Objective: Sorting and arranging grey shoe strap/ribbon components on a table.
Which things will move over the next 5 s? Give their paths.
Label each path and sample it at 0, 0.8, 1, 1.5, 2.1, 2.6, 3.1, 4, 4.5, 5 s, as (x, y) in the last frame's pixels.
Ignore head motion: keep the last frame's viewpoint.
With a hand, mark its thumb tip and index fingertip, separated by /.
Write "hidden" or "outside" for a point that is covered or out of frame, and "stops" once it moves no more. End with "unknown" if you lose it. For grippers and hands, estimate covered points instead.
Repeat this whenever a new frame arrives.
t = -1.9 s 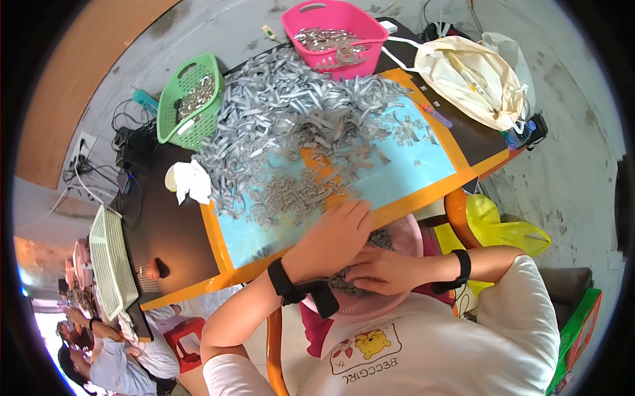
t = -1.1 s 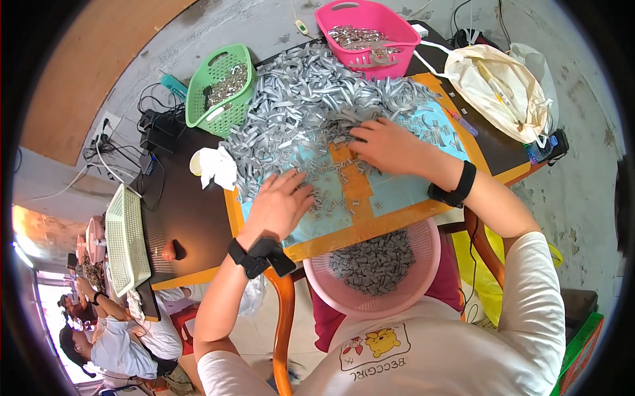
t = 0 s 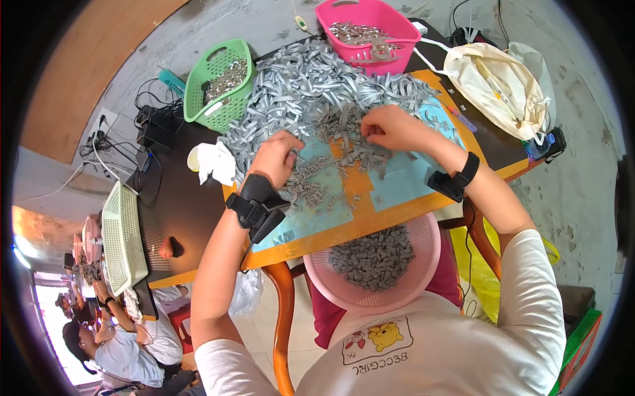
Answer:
handful of short grey strap pieces: hidden hidden hidden hidden hidden (333, 174) (331, 185) (343, 266) (358, 239) (371, 212)
left hand: (289, 157)/(300, 148) (294, 163)/(302, 156) (297, 162)/(300, 157) (301, 162)/(303, 158) (292, 162)/(302, 155) (329, 181)/(331, 163) (329, 193)/(322, 183) (352, 266)/(350, 260) (344, 276)/(349, 284) (308, 217)/(320, 204)
right hand: (370, 143)/(365, 134) (359, 163)/(353, 157) (354, 168)/(351, 159) (353, 142)/(350, 143) (345, 160)/(348, 156) (341, 175)/(344, 178) (338, 180)/(346, 192) (364, 264)/(370, 259) (355, 274)/(364, 280) (378, 176)/(339, 186)

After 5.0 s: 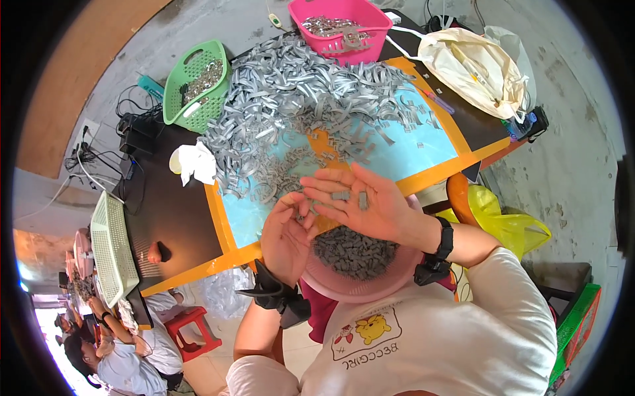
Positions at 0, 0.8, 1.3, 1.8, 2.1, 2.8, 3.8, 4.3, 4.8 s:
heap of small grey scraps: (282, 175) (282, 175) (282, 175) (279, 171) (281, 178) (275, 159) (292, 157) (275, 171) (275, 171)
left hand: (288, 207)/(300, 194) (352, 225)/(352, 214) (376, 224)/(384, 184) (350, 200)/(340, 155) (394, 186)/(385, 143) (325, 179)/(310, 145) (303, 159)/(309, 134) (266, 159)/(257, 146) (266, 229)/(247, 203)
right hand: (356, 161)/(317, 174) (351, 147)/(346, 142) (353, 141)/(356, 136) (361, 117)/(363, 115) (330, 115)/(328, 113) (345, 107)/(342, 106) (408, 88)/(419, 99) (341, 130)/(337, 126) (324, 103)/(346, 112)

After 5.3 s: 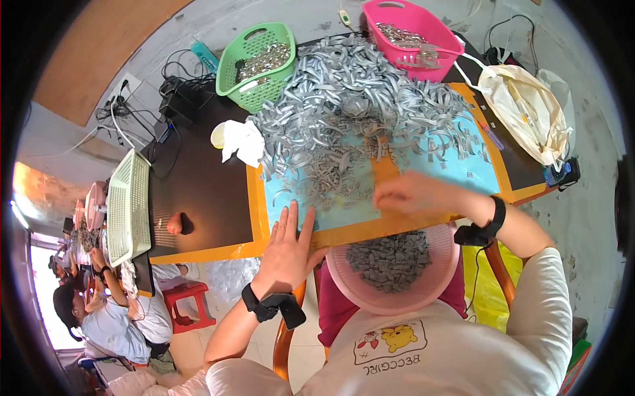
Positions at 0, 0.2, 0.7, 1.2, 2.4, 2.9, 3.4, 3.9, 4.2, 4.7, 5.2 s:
large pile of grey straps: (352, 91) (352, 91) (352, 91) (352, 91) (355, 95) (352, 89) (350, 84) (350, 81) (355, 79) (338, 84) (357, 84)
heap of small grey scraps: (334, 172) (334, 172) (334, 172) (334, 172) (353, 143) (347, 146) (340, 141) (313, 128) (304, 124) (321, 126) (354, 127)
left hand: (323, 248)/(308, 208) (321, 252)/(310, 212) (277, 181)/(286, 168) (276, 164)/(279, 156) (355, 178)/(320, 139) (310, 159)/(310, 125) (326, 224)/(341, 196) (263, 144)/(269, 127) (276, 209)/(280, 188) (292, 181)/(273, 158) (319, 133)/(308, 124)
right hand: (385, 199)/(382, 199) (373, 220)/(362, 225) (357, 145)/(336, 139) (392, 267)/(374, 257) (398, 161)/(413, 116) (384, 147)/(368, 121) (392, 178)/(364, 161) (347, 196)/(314, 187) (328, 162)/(303, 155) (372, 114)/(358, 100) (389, 168)/(394, 128)

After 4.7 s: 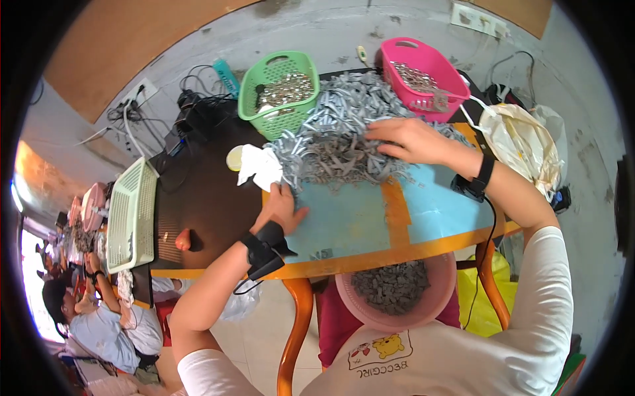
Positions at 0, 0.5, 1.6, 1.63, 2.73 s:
round pink colander of grey pieces: (394, 285) (394, 285) (394, 285) (394, 285) (418, 306)
large pile of grey straps: (352, 121) (367, 121) (357, 121) stops
heap of small grey scraps: (337, 160) (365, 162) (347, 170) stops
left hand: (303, 209)/(286, 186) (331, 166)/(321, 156) (335, 266)/(338, 253) (338, 286)/(342, 272) (365, 327)/(363, 313)
right hand: (384, 153)/(372, 138) (393, 201)/(399, 165) (429, 184)/(431, 162) (436, 180)/(438, 158) (440, 148)/(435, 136)

